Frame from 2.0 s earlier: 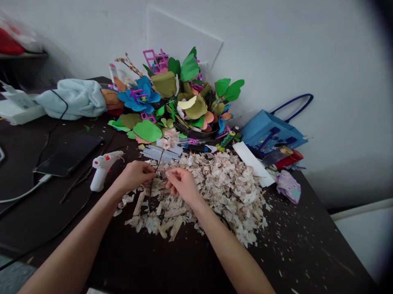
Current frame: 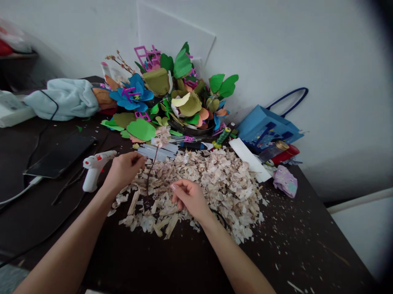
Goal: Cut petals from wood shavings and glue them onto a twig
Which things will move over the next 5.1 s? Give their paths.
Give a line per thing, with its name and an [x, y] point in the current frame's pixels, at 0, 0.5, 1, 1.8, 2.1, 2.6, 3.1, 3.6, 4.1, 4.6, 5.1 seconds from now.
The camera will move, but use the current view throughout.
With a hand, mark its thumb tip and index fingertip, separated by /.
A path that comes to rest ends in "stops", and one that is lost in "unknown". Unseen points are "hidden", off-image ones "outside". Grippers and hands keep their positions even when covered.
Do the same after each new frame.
left hand: [147, 158]/[144, 165] [147, 152]/[151, 163] [133, 145]/[158, 152] [179, 189]/[175, 190] [175, 185]/[176, 188] [176, 177]/[173, 182] [191, 200]/[183, 208] [194, 208]/[185, 212] [192, 201]/[185, 208] [192, 201]/[189, 201] [173, 190]/[175, 196]
right hand: [172, 186]/[171, 191] [146, 173]/[149, 165] [164, 163]/[160, 173] [193, 185]/[192, 200] [207, 202]/[205, 196] [209, 218]/[212, 217] [192, 205]/[191, 204] [194, 205]/[196, 216] [200, 196]/[203, 210] [209, 192]/[209, 208] [206, 221]/[210, 217]

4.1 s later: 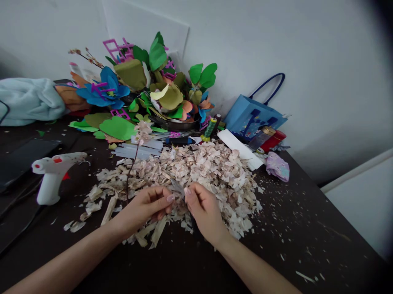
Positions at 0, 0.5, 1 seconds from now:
left hand: [176, 196]/[170, 206] [175, 196]/[174, 198] [154, 187]/[155, 193]
right hand: [186, 189]/[190, 205] [195, 183]/[197, 201] [199, 219]/[203, 214]

